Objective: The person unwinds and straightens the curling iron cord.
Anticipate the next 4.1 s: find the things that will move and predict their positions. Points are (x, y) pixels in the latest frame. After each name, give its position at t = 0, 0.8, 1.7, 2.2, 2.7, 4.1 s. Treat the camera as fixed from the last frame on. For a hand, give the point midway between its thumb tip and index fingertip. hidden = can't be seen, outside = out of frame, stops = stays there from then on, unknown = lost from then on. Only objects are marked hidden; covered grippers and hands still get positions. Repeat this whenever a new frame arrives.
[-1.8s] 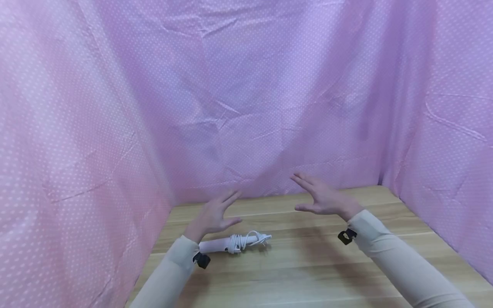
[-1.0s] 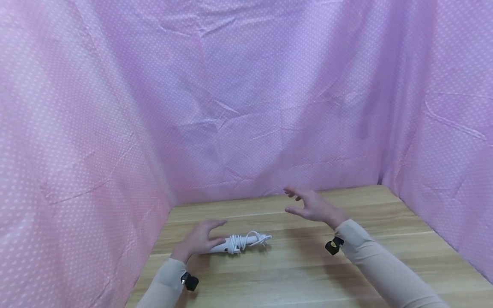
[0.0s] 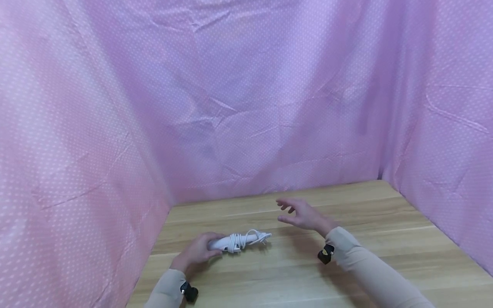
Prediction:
white curling iron with cord: (233, 242) (233, 242) (246, 223) (257, 209) (264, 203) (264, 204)
left hand: (222, 248) (218, 248) (229, 230) (238, 216) (244, 210) (245, 209)
right hand: (276, 212) (272, 220) (281, 213) (289, 209) (298, 203) (300, 198)

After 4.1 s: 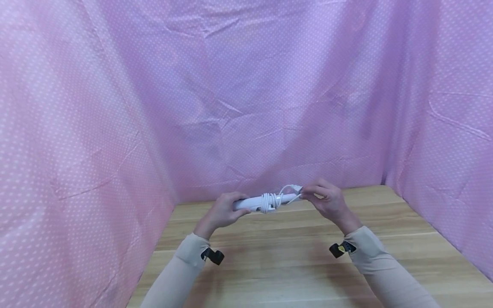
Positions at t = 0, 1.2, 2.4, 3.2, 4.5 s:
white curling iron with cord: (267, 202) (266, 199) (266, 179) (269, 173) (263, 178)
left hand: (248, 207) (246, 205) (244, 186) (248, 181) (242, 186)
right hand: (301, 197) (302, 192) (289, 196) (275, 197) (296, 190)

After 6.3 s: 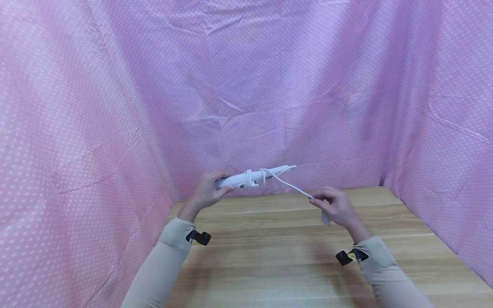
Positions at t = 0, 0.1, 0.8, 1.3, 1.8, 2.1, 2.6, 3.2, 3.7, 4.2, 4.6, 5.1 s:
white curling iron with cord: (253, 178) (253, 180) (255, 192) (255, 187) (255, 177) (257, 175) (258, 174) (261, 172) (261, 172) (261, 172) (261, 173) (256, 181)
left hand: (232, 185) (231, 187) (233, 198) (233, 193) (232, 185) (234, 182) (236, 181) (238, 179) (238, 179) (239, 180) (239, 180) (235, 187)
right hand: (311, 202) (316, 198) (332, 169) (321, 189) (310, 211) (306, 223) (297, 208) (275, 199) (267, 201) (264, 202) (267, 203) (304, 185)

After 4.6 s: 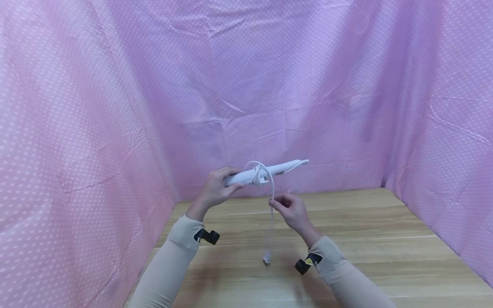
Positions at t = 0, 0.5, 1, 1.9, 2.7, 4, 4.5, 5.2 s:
white curling iron with cord: (263, 174) (258, 182) (256, 178) (241, 177) (248, 198) (235, 172) (245, 198) (244, 205)
left hand: (241, 181) (237, 188) (234, 185) (220, 186) (226, 203) (215, 184) (222, 202) (222, 208)
right hand: (269, 204) (306, 186) (318, 197) (335, 195) (356, 167) (356, 205) (370, 177) (379, 180)

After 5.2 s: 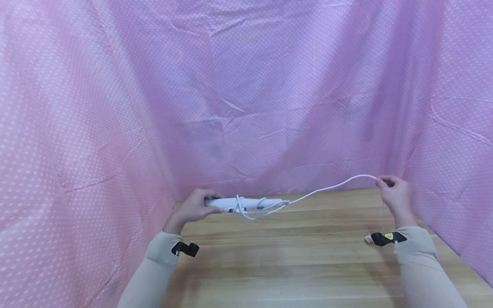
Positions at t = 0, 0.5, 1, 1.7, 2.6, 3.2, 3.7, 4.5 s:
white curling iron with cord: (244, 204) (245, 190) (247, 186) (251, 177) (255, 172) (256, 173) (253, 179) (251, 181)
left hand: (222, 208) (224, 195) (226, 192) (230, 185) (235, 181) (236, 182) (231, 186) (230, 188)
right hand: (380, 180) (365, 194) (350, 188) (304, 188) (268, 202) (265, 204) (287, 195) (323, 194)

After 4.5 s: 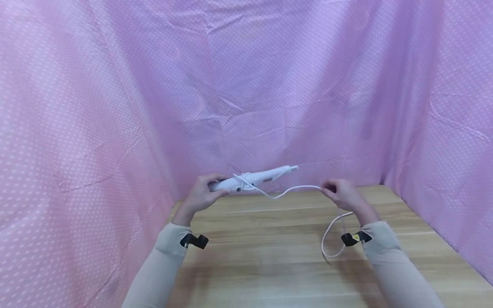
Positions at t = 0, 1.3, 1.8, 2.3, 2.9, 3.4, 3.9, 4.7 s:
white curling iron with cord: (250, 180) (253, 205) (249, 179) (245, 169) (252, 173) stops
left hand: (228, 187) (231, 206) (226, 187) (224, 179) (230, 182) stops
right hand: (322, 192) (350, 169) (343, 201) (344, 227) (321, 203) (294, 190) (277, 190) (268, 200)

